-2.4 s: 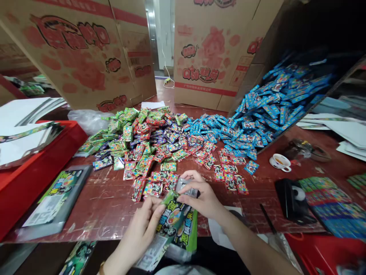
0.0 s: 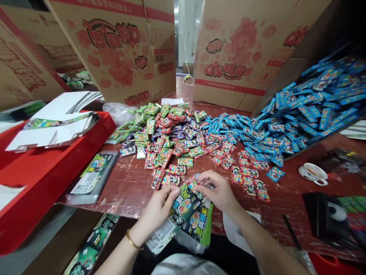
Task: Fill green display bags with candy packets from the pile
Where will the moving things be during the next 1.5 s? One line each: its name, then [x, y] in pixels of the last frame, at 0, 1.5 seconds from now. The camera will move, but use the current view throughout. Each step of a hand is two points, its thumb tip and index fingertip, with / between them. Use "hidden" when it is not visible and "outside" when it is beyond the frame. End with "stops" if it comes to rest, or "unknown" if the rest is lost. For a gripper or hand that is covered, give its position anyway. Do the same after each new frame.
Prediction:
green display bag: [173, 216] [176, 207]
left hand: [179, 190]/[181, 198] [179, 181]/[182, 185]
right hand: [192, 190]/[192, 183] [196, 169]/[197, 160]

